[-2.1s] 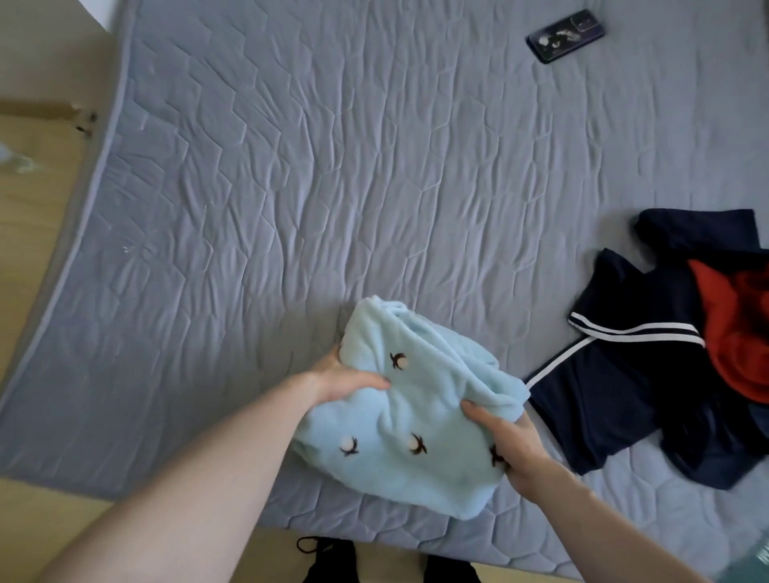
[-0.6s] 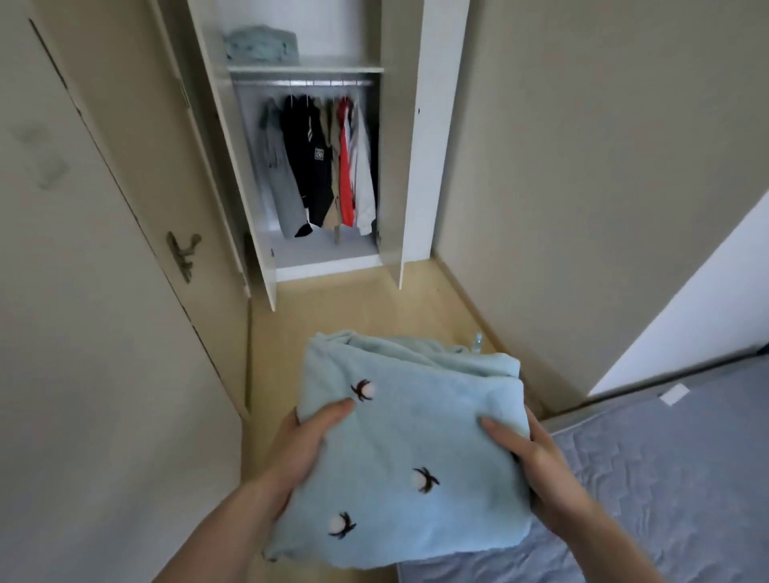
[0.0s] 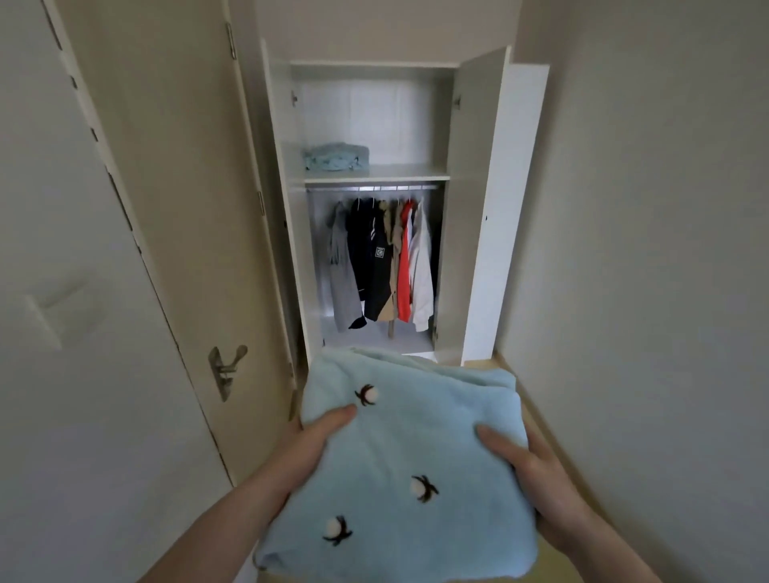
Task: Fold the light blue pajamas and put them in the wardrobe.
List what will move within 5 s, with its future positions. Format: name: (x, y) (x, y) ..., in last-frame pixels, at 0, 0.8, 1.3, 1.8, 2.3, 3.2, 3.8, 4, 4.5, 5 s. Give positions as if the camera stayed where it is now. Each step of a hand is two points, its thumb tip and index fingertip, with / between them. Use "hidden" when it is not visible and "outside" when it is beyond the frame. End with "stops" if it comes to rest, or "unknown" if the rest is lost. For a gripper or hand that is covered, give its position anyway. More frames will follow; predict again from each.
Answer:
light blue folded pajamas: (406, 463) (351, 233) (376, 189) (385, 163) (383, 152) (391, 150) stops
left hand: (356, 410)/(349, 403) (329, 226)/(324, 232) (362, 183)/(356, 187) (368, 154)/(365, 160) (370, 145)/(367, 149) (380, 147)/(370, 145) (389, 166)/(383, 156) stops
right hand: (479, 435)/(482, 412) (390, 230)/(399, 230) (408, 184)/(414, 185) (410, 155)/(413, 158) (405, 145)/(407, 146) (406, 145)/(414, 138) (396, 163)/(404, 155) stops

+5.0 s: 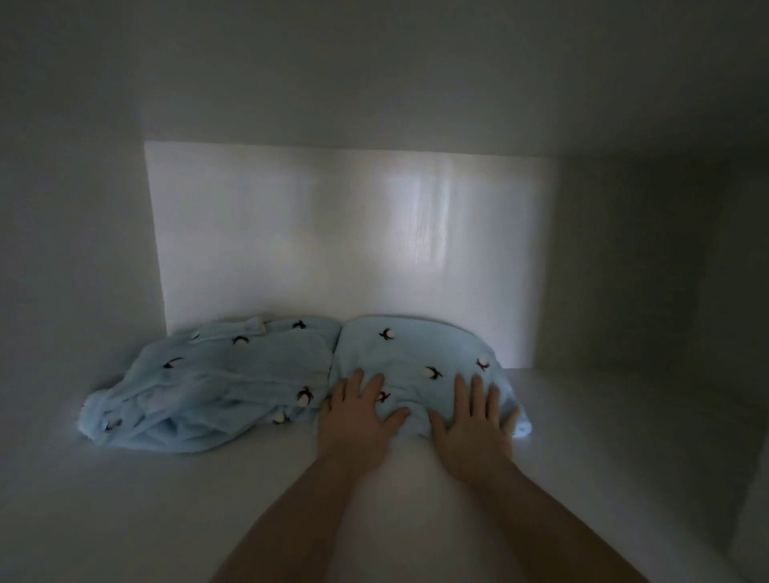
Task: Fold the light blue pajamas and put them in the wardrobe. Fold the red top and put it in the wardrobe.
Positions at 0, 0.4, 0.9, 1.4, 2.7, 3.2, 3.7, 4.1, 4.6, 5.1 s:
light blue folded pajamas: (421, 375) (401, 385) (394, 456) hidden hidden hidden hidden hidden hidden hidden
left hand: (404, 405)/(380, 371) (397, 433)/(379, 380) outside unknown
right hand: (433, 406)/(463, 373) (449, 489)/(479, 458) outside unknown

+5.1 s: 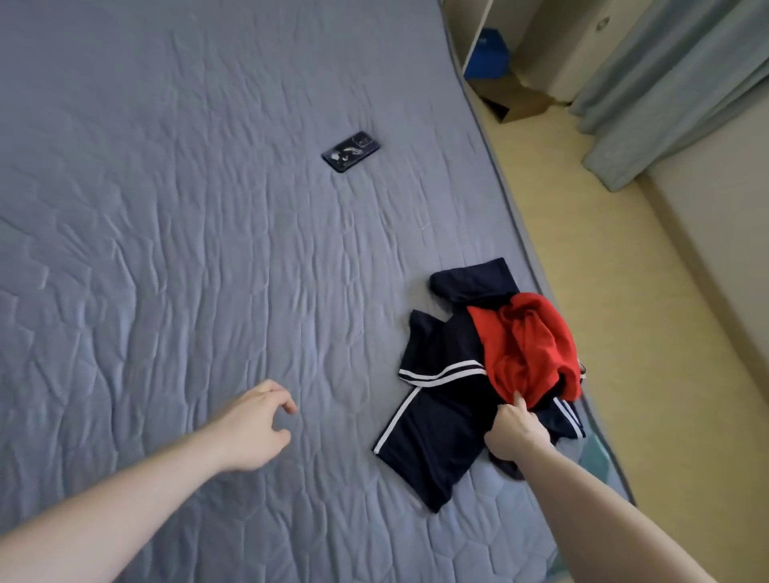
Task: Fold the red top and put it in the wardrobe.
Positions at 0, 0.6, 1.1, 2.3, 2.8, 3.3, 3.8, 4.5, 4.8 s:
red top: (526, 349) (465, 333) (204, 440) outside outside outside outside (63, 401) (81, 404)
navy garment with white stripes: (447, 391) (401, 410) (154, 505) stops
left hand: (287, 428)/(295, 409) (304, 393)/(321, 348) (154, 407)/(139, 415) unknown
right hand: (493, 430)/(500, 411) (480, 378)/(439, 370) (284, 394)/(225, 400) outside (81, 153)/(43, 143) outside (248, 370)/(208, 364) (245, 431)/(223, 425) (242, 443)/(228, 432)

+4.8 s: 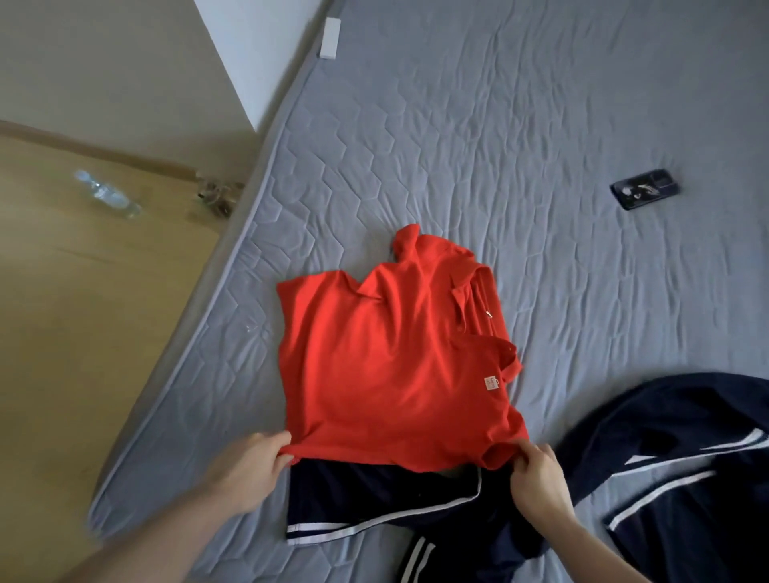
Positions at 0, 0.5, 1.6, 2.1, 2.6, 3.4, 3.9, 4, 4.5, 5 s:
red top: (394, 364) (396, 306) (389, 311) (380, 367) (394, 365) (392, 354) (386, 361) (378, 361) (312, 378) (316, 382)
left hand: (290, 452)/(279, 458) (263, 260)/(257, 262) (304, 361)/(301, 363) (253, 423)/(227, 409) (368, 386)/(339, 327) (371, 389)/(341, 321) (349, 377)/(333, 327) (317, 370)/(311, 336) (256, 385)/(260, 377) (309, 418)/(260, 425)
right hand: (527, 467)/(505, 447) (539, 265)/(535, 253) (492, 331)/(502, 332) (499, 385)/(534, 382) (459, 313)/(482, 294) (449, 307)/(484, 284) (447, 318)/(452, 308) (439, 312)/(447, 302) (273, 379)/(281, 354) (347, 355)/(380, 330)

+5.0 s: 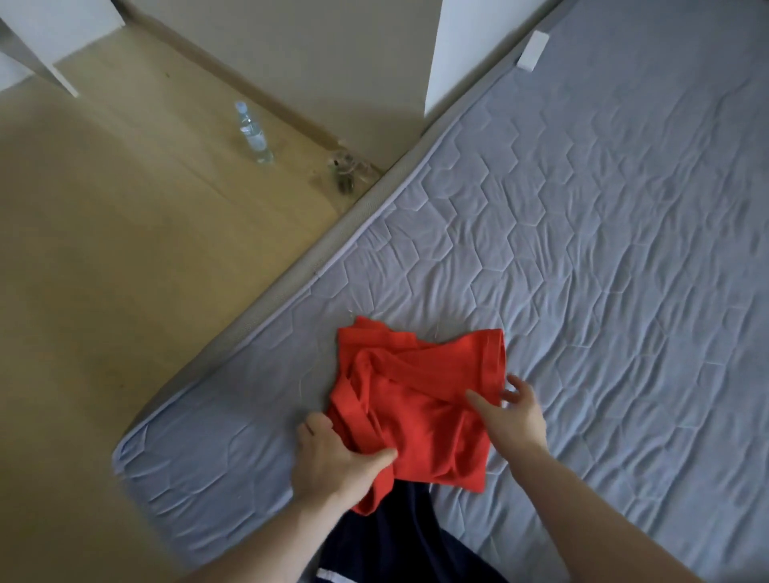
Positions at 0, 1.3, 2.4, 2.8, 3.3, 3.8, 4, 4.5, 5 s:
red top: (415, 409) (401, 406) (407, 401) (407, 422) (416, 429) (404, 443) (411, 467) outside hidden
left hand: (399, 451)/(335, 430) (373, 357)/(379, 338) (340, 384)/(361, 386) (343, 410)/(306, 379) (382, 407)/(386, 409) (384, 426)/(392, 401) (389, 435)/(402, 413) outside/(337, 572) unknown
right hand: (464, 392)/(506, 377) (431, 436)/(459, 426) (499, 397)/(502, 397) (410, 453)/(444, 442) (437, 454)/(441, 426) (424, 432)/(447, 396) (441, 456)/(440, 422) outside unknown

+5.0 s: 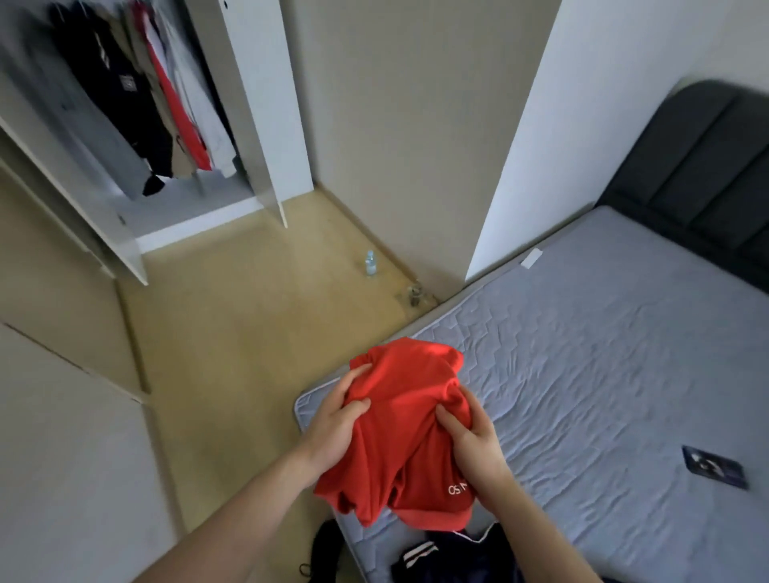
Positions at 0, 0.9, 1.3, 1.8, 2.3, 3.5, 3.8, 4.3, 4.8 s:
red top: (402, 430) (118, 179) (101, 85) outside outside outside outside outside outside
left hand: (366, 403)/(375, 368) (66, 150)/(64, 114) (55, 54)/(46, 21) outside outside outside outside outside outside
right hand: (434, 410)/(439, 385) (145, 149)/(145, 125) (120, 53)/(116, 35) outside outside outside outside outside outside

